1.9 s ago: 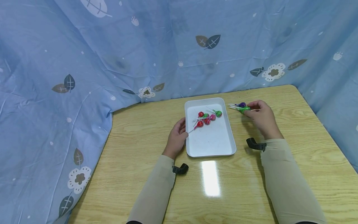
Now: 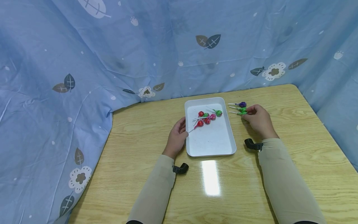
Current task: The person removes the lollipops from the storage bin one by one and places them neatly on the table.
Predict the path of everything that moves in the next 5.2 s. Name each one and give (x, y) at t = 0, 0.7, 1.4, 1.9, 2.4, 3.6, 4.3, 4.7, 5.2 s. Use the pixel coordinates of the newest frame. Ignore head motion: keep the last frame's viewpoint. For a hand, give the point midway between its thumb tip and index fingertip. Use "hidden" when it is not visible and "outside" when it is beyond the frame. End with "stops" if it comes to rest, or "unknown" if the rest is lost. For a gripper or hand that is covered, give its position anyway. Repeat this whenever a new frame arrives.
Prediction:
right hand: (247, 113) (247, 113) (249, 111) (249, 109) (248, 108) (236, 107) (227, 109) (219, 114) (212, 119)

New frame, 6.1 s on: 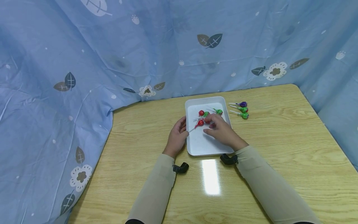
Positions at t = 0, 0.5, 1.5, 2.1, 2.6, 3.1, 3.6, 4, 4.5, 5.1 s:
red lollipop: (208, 124) (209, 128) (209, 125) (209, 125) (210, 123) (213, 119) (219, 116) (225, 113) (231, 109) (239, 107)
right hand: (205, 126) (208, 130) (209, 127) (208, 125) (209, 124) (213, 121) (219, 117) (225, 113) (231, 110) (240, 107)

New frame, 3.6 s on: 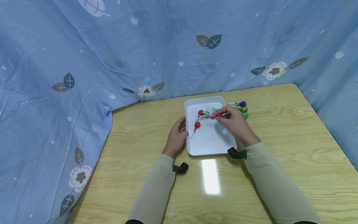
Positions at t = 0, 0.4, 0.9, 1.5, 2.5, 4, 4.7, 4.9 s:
red lollipop: (218, 116) (224, 113) (231, 109) (238, 107) (246, 111) (244, 117) stops
right hand: (218, 117) (224, 113) (231, 109) (239, 107) (247, 111) (246, 118) stops

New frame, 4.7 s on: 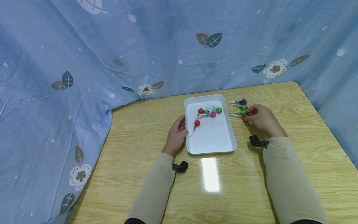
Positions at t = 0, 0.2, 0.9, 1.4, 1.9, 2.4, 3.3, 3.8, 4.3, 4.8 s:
right hand: (247, 116) (247, 115) (249, 112) (250, 108) (248, 104) (243, 103) (230, 106) (224, 109) (218, 113) (211, 115)

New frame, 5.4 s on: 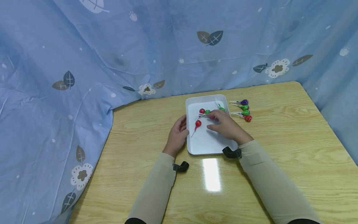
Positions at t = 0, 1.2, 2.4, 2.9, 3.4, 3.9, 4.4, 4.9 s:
pink lollipop: hidden (211, 124) (212, 122) (215, 119) (218, 116) (222, 114) (226, 112) (233, 109)
right hand: (208, 122) (209, 126) (212, 123) (214, 120) (218, 117) (222, 114) (226, 112) (233, 108)

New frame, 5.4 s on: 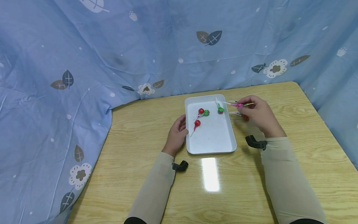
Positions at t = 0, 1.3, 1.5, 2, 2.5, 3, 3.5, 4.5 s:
pink lollipop: (239, 105) (250, 115) (249, 117) (247, 120) (246, 122) stops
right hand: (240, 106) (250, 115) (248, 117) (248, 120) (247, 121) (247, 121) (248, 120) (252, 113)

